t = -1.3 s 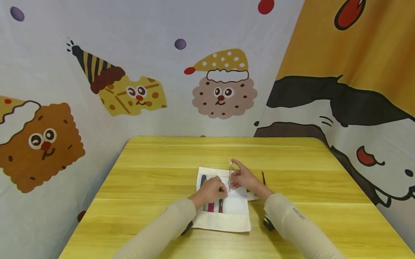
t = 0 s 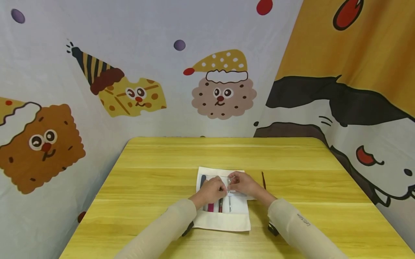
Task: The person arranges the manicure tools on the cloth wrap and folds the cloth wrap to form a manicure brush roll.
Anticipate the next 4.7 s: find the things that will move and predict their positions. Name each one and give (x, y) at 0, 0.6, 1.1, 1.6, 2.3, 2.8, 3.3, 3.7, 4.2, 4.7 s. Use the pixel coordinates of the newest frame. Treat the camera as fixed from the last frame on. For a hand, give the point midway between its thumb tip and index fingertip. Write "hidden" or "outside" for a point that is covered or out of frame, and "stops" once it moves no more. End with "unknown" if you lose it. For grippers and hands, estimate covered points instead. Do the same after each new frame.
thin dark red nail brush: (264, 182) (264, 182) (264, 182) (264, 182) (264, 182) (265, 183) (264, 181) (268, 180) (267, 179) (259, 174)
right hand: (229, 184) (229, 186) (229, 187) (250, 170) (267, 176) (267, 178) (267, 178) (269, 177) (270, 173) (263, 163)

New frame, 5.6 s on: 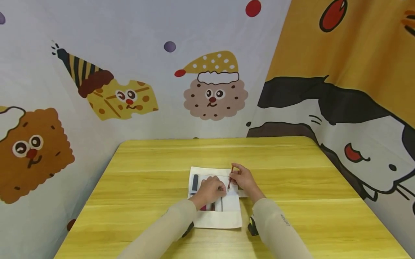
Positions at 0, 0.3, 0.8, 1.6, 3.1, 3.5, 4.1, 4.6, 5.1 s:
thin dark red nail brush: (230, 178) (230, 179) (229, 185) (229, 192) (214, 174) stops
left hand: (226, 195) (227, 194) (227, 194) (227, 194) (210, 172) (197, 167) (182, 184) (185, 179) (188, 180)
right hand: (232, 169) (232, 170) (229, 175) (229, 181) (246, 181) (248, 188) (235, 165) (243, 171) (248, 182)

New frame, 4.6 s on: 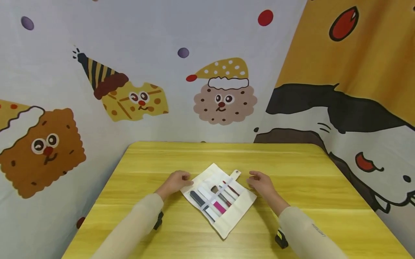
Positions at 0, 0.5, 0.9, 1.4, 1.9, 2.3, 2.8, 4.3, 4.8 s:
white cloth wrap: (219, 199) (218, 199) (218, 193) (218, 193) (217, 191) (217, 191) (217, 188) (217, 182) (216, 190)
left hand: (192, 182) (195, 183) (190, 192) (189, 191) (191, 190) (193, 202) (195, 205) (201, 188) (200, 188)
right hand: (250, 177) (255, 188) (250, 171) (249, 175) (245, 176) (240, 201) (239, 205) (235, 189) (238, 187)

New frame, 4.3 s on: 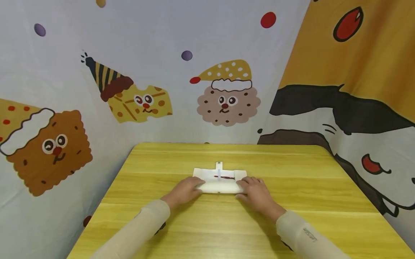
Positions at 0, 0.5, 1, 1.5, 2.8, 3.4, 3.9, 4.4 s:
left hand: (204, 189) (203, 189) (201, 181) (213, 180) (216, 181) stops
right hand: (238, 190) (241, 188) (243, 179) (241, 177) (222, 175) (221, 175) (222, 177) (220, 179)

